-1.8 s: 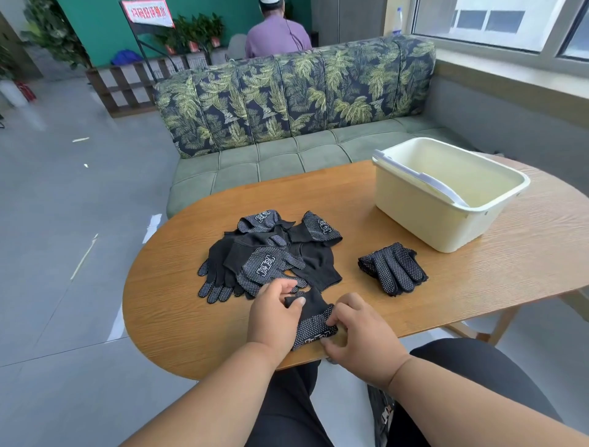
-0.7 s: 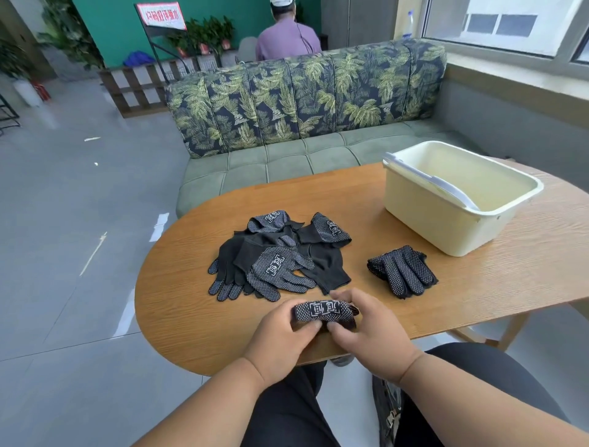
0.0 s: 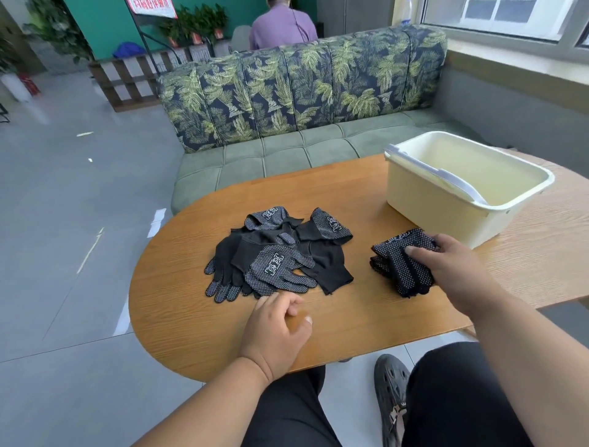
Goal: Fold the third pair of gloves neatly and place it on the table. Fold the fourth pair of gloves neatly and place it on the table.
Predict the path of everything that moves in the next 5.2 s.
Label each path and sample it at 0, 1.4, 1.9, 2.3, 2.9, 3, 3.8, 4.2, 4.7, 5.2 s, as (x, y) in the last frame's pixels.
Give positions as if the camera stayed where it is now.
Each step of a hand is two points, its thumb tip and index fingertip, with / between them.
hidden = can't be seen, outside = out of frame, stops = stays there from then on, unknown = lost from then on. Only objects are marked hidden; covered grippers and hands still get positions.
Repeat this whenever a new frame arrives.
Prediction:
black dotted work glove: (272, 265) (272, 265) (269, 279) (256, 319) (185, 261) (215, 262) (277, 311) (302, 326) stops
black dotted work glove: hidden hidden (259, 263) (259, 263) (259, 263) (259, 263) (259, 263) (259, 263) (259, 263) (260, 244)
left hand: (307, 318)/(304, 306) (291, 308)/(287, 286) (261, 306)/(265, 294) (238, 296)/(212, 297) (190, 268)/(187, 279) (220, 273)/(217, 275) (324, 330)/(320, 327) (299, 325)/(283, 292) (277, 298)/(266, 274) (299, 265)/(281, 243)
right hand: (407, 248)/(410, 239) (357, 307)/(354, 307) (358, 311)/(355, 311) (357, 312)/(355, 312) (356, 313)/(353, 314) (356, 313)/(353, 314) (348, 314)/(352, 312) (340, 325)/(348, 315) stops

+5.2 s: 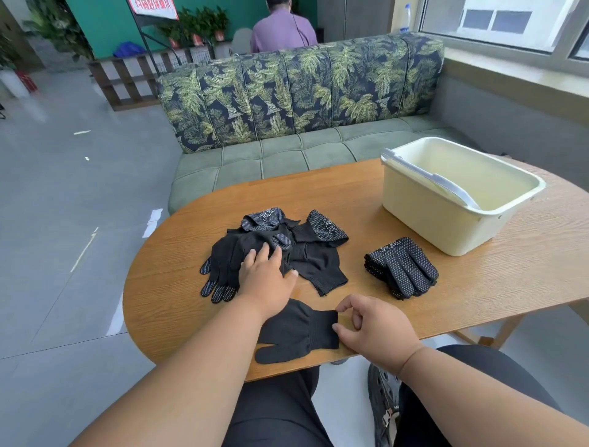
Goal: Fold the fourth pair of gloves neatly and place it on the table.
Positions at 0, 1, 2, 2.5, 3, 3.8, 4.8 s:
black dotted work glove: (294, 330) (299, 333) (286, 355) (286, 358) (287, 357) (289, 354) (285, 337)
black dotted work glove: (256, 243) (248, 318) (277, 328) (277, 334) stops
left hand: (295, 266)/(277, 245) (251, 288)/(246, 275) (259, 307)/(257, 296) (249, 326)/(235, 332) (240, 320)/(238, 329) (277, 355)/(270, 360) (241, 309)/(238, 318)
right hand: (335, 327)/(341, 314) (331, 308)/(331, 298) (326, 316)/(329, 315) (323, 322)/(324, 305) (325, 325)/(326, 307) (331, 331)/(325, 314) (312, 357)/(318, 342)

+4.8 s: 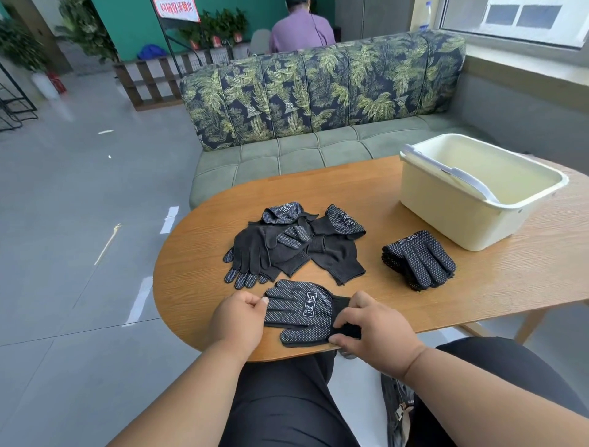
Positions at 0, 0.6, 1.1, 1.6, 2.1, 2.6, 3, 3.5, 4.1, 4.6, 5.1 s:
black dotted work glove: (304, 323) (303, 323) (304, 323) (307, 323) (308, 322) (307, 320) (307, 319) (314, 316) (317, 319) (280, 275) (320, 323)
black dotted work glove: (306, 311) (306, 311) (306, 311) (308, 310) (308, 311) (309, 309) (309, 308) (313, 306) (315, 312) (272, 275) (319, 318)
left hand: (263, 294)/(260, 302) (270, 283)/(264, 293) (270, 288)/(264, 291) (272, 286)/(270, 287) (285, 275)/(278, 277) (285, 269)/(281, 278) (287, 267)/(281, 259) (316, 339)/(314, 316) (314, 351)/(312, 329) (214, 262)/(244, 269) (288, 287)/(286, 284)
right hand: (332, 339)/(337, 327) (334, 339)/(341, 334) (335, 332)/(334, 311) (328, 324)/(322, 295) (327, 325)/(322, 294) (327, 325)/(325, 288) (326, 328)/(325, 289) (355, 350)/(344, 326) (353, 337)/(351, 326) (289, 245)/(292, 246) (361, 296)/(359, 284)

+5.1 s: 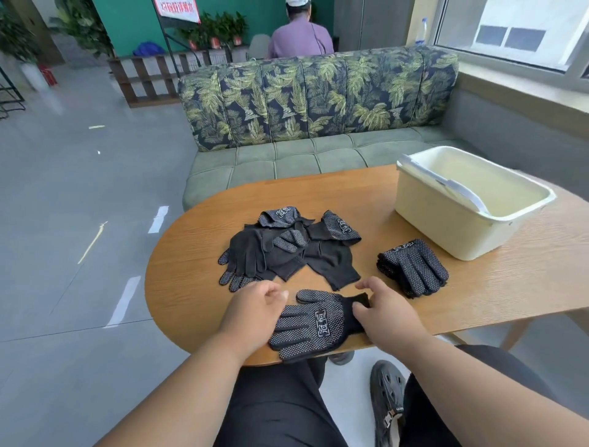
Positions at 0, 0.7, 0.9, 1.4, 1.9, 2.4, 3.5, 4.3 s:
black dotted work glove: (315, 328) (318, 330) (319, 329) (320, 328) (341, 325) (334, 321) (319, 327) (333, 322)
black dotted work glove: (315, 323) (319, 324) (320, 324) (321, 323) (341, 322) (334, 317) (319, 324) (333, 319)
left hand: (284, 291)/(283, 288) (309, 290)/(305, 290) (307, 285)/(306, 290) (313, 294)/(312, 277) (338, 316)/(340, 312) (337, 321)/(332, 292) (300, 339)/(305, 338) (314, 313)/(321, 306)
right hand: (357, 302)/(355, 290) (358, 305)/(335, 298) (357, 304)/(335, 297) (356, 304)/(337, 298) (357, 304)/(337, 297) (344, 303)/(338, 298) (340, 314)/(341, 299) (344, 310)/(357, 293)

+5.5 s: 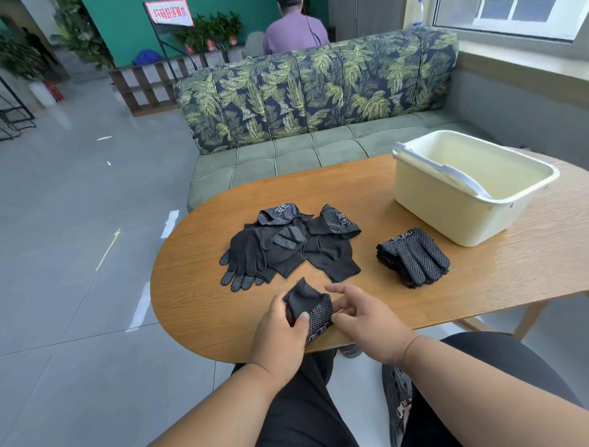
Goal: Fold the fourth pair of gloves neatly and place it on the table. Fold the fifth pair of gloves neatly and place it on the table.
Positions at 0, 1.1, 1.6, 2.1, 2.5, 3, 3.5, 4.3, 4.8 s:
black dotted work glove: (309, 310) (311, 311) (352, 280) (414, 242) (406, 247) (407, 250) (402, 235) (415, 251) (415, 251)
black dotted work glove: (311, 312) (311, 309) (352, 276) (414, 239) (406, 246) (407, 248) (402, 234) (415, 249) (415, 249)
black dotted work glove: (283, 247) (283, 247) (283, 247) (283, 247) (283, 247) (283, 247) (283, 247) (283, 247) (246, 243)
left hand: (306, 312)/(300, 296) (304, 314)/(310, 305) (307, 296)/(310, 295) (302, 308)/(302, 306) (303, 309)/(303, 304) (305, 309)/(304, 305) (303, 309)/(302, 306) (285, 269)/(280, 252) (237, 256)/(228, 225)
right hand: (335, 316)/(326, 290) (323, 323)/(323, 305) (354, 272)/(355, 265) (418, 225)/(427, 206) (411, 237)/(418, 219) (412, 242)/(422, 227) (390, 257)/(385, 256) (352, 301)/(347, 299) (353, 302)/(348, 300)

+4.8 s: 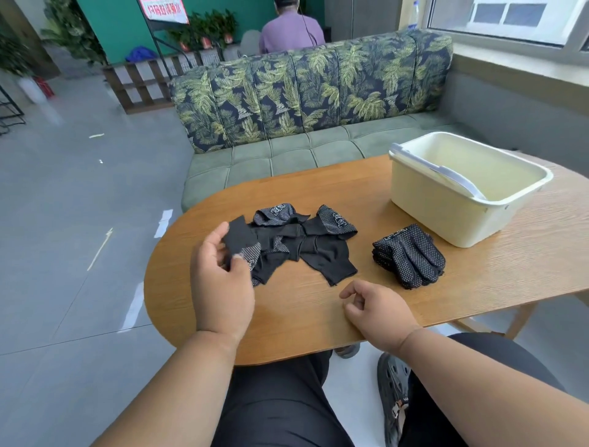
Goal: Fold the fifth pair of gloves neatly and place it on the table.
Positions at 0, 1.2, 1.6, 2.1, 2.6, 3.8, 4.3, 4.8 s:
black dotted work glove: (242, 244) (309, 317) (303, 317) stops
black dotted work glove: (328, 254) (328, 254) (328, 254) (322, 255) (314, 259) (303, 253) stops
left hand: (233, 257)/(224, 225) (297, 316)/(295, 286) (280, 303)/(286, 284) (281, 307)/(287, 286) (282, 307)/(281, 282) (269, 296)/(263, 273) (264, 277)/(260, 266) (245, 264)/(242, 254)
right hand: (349, 303)/(345, 301) (351, 305)/(339, 295) (338, 281)/(337, 260) (338, 281)/(334, 266) (337, 241)/(337, 246) (328, 290)/(325, 268) (326, 298)/(321, 285) (328, 298)/(321, 286)

